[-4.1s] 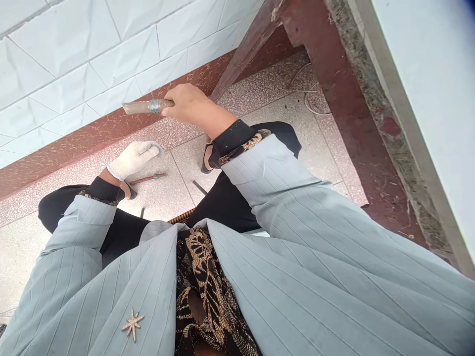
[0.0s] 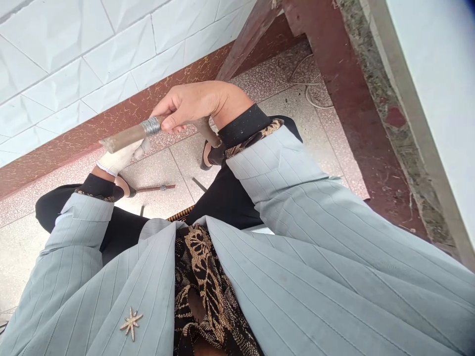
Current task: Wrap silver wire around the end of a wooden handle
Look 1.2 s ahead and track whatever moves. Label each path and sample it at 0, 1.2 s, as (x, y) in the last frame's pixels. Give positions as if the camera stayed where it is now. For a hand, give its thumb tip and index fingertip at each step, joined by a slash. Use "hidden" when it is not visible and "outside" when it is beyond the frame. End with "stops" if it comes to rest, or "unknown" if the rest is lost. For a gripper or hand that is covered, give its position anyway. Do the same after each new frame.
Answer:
wooden handle wrapped with silver wire: (168, 122) (154, 73)
right hand: (166, 131)/(166, 135) (138, 66)/(150, 85)

